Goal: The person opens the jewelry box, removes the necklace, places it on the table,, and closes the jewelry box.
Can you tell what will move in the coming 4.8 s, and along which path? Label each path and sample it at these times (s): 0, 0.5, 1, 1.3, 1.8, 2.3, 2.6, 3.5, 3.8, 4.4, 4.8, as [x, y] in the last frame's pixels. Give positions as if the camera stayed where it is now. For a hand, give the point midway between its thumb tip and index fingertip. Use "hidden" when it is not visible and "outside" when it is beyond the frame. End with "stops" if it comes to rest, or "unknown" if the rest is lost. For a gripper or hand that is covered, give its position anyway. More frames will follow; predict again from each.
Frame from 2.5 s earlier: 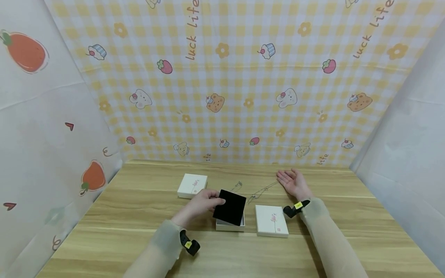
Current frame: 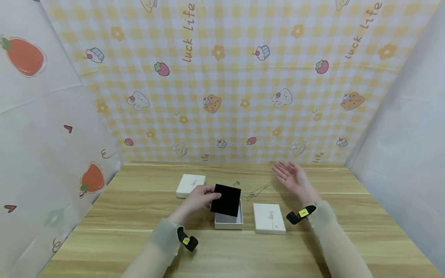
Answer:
black foam insert: [226, 200] [227, 191] [227, 187] [228, 187] [231, 186] [232, 186] [233, 186] [231, 195] [231, 197] [229, 205] [229, 207]
left hand: [216, 199] [215, 191] [218, 186] [218, 185] [210, 187] [219, 207] [219, 208] [217, 211] stops
right hand: [282, 161] [253, 168] [235, 183] [233, 185] [237, 184] [241, 182] [242, 181] [237, 187] [236, 188] [234, 196] [234, 198]

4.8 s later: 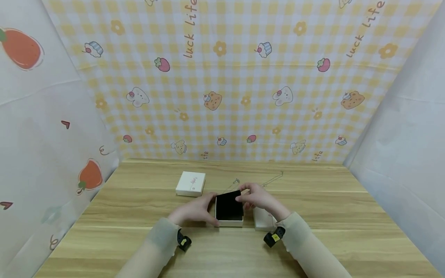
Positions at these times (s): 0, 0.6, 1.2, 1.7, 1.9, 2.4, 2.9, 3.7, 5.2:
right hand: [235, 196] [234, 198] [234, 199] [233, 199] [232, 199] [232, 199] [230, 199] [232, 209] [253, 212]

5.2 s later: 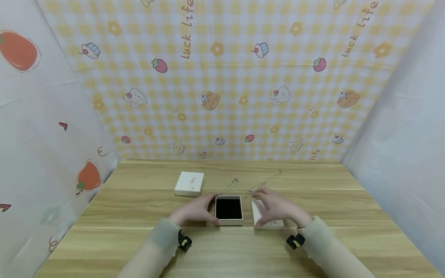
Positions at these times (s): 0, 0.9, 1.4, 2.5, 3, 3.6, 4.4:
white jewelry box base: [229, 217] [229, 217] [229, 217] [229, 217] [229, 217] [229, 217] [238, 226]
white jewelry box lid: [267, 214] [264, 209] [243, 200] [229, 207] [229, 209] [229, 210] [237, 212]
right hand: [251, 211] [256, 209] [236, 202] [221, 208] [220, 211] [220, 212] [231, 215]

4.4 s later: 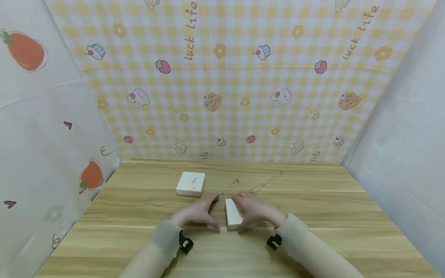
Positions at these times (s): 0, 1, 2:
white jewelry box base: [239, 225] [279, 220] hidden
white jewelry box lid: [238, 212] [277, 207] hidden
right hand: [232, 215] [270, 209] unknown

